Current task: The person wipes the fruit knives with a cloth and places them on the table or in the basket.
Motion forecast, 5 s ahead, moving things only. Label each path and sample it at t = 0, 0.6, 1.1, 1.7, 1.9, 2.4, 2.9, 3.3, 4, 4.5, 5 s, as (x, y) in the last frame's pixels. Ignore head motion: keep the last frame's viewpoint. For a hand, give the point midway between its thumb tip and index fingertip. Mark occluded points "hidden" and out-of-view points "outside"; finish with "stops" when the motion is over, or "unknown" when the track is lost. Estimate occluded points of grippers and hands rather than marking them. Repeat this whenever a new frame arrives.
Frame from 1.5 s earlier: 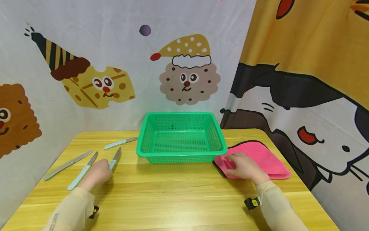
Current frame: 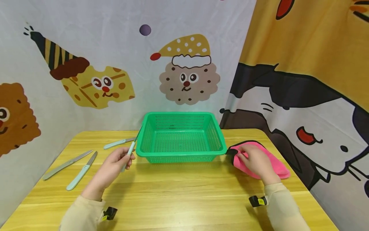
fruit knife with pale blue handle: (133, 146) (150, 144) (170, 147) (180, 153) (180, 153) (179, 155) (183, 158) (184, 158) (188, 159) (180, 159) (183, 158)
pink cloth with black trim: (258, 160) (246, 156) (223, 165) (217, 167) (217, 167) (219, 167) (213, 167) (212, 167) (212, 166) (215, 165) (215, 165)
left hand: (132, 154) (151, 151) (171, 153) (179, 158) (179, 157) (180, 158) (183, 162) (184, 164) (187, 166) (183, 161) (183, 163)
right hand: (240, 155) (249, 133) (221, 137) (196, 144) (192, 145) (183, 150) (196, 142) (202, 139) (207, 137) (183, 152) (187, 149)

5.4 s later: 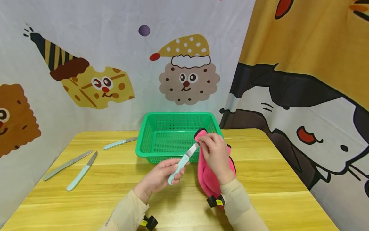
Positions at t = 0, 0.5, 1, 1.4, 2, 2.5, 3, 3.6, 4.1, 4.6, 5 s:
fruit knife with pale blue handle: (185, 159) (180, 154) (179, 153) (180, 156) (183, 156) (185, 158) (177, 147) (180, 145) (181, 148) (183, 149) (184, 150)
pink cloth with black trim: (209, 168) (214, 170) (208, 172) (212, 170) (208, 173) (209, 174) (213, 172) (208, 174) (203, 176) (201, 176) (204, 175)
left hand: (185, 166) (181, 160) (180, 158) (181, 160) (183, 162) (185, 164) (177, 155) (175, 150) (176, 150) (177, 152) (178, 153)
right hand: (199, 141) (215, 133) (196, 142) (185, 149) (190, 146) (205, 137) (217, 132) (206, 136) (190, 145) (191, 145) (201, 139)

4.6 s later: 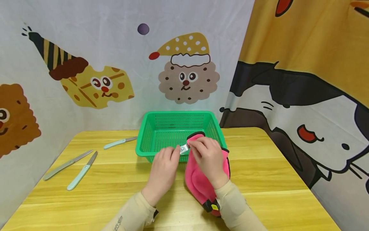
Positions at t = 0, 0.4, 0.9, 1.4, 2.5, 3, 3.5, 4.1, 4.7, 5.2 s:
pink cloth with black trim: (201, 176) (204, 175) (211, 172) (208, 174) (204, 175) (207, 175) (212, 172) (204, 178) stops
right hand: (190, 144) (201, 138) (212, 133) (205, 137) (195, 142) (206, 137) (215, 132) (192, 144) (190, 147) (198, 143)

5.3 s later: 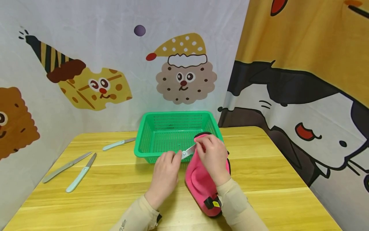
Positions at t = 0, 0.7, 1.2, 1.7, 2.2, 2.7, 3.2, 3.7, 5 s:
fruit knife with pale blue handle: (185, 154) (180, 148) (175, 139) (173, 124) (172, 134) (169, 148) stops
pink cloth with black trim: (202, 176) (211, 172) (224, 169) (227, 168) (225, 170) (224, 171) (224, 168) stops
left hand: (178, 158) (173, 151) (170, 144) (170, 128) (170, 137) (168, 147) (162, 133) (132, 126) (122, 146)
right hand: (197, 142) (222, 131) (245, 127) (250, 128) (245, 133) (243, 134) (245, 130) (248, 127) (239, 126)

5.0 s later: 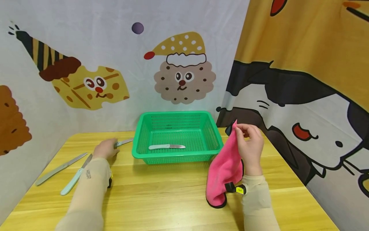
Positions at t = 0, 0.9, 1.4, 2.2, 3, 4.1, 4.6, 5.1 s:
fruit knife with pale blue handle: (119, 144) (115, 141) (120, 122) (164, 138) (182, 150) (188, 157) (186, 155) (183, 150)
pink cloth with black trim: (224, 167) (224, 167) (224, 167) (217, 171) (207, 177) stops
left hand: (118, 146) (113, 147) (121, 123) (167, 140) (184, 151) (191, 159) (190, 158) (186, 152)
right hand: (239, 127) (238, 127) (237, 127) (218, 132) (191, 146) (201, 138) (210, 134) (207, 135)

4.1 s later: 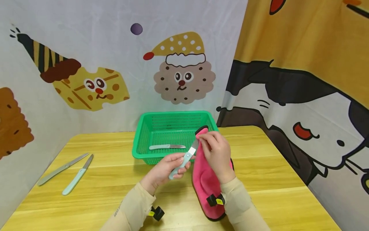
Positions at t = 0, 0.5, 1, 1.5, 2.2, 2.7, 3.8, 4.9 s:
fruit knife with pale blue handle: (187, 157) (185, 155) (181, 150) (182, 155) (185, 155) (189, 158) (185, 153) (186, 158)
left hand: (190, 159) (189, 158) (185, 152) (186, 155) (187, 156) (191, 161) (187, 155) (188, 159)
right hand: (200, 138) (209, 134) (206, 135) (185, 148) (189, 145) (206, 136) (201, 137) (195, 141)

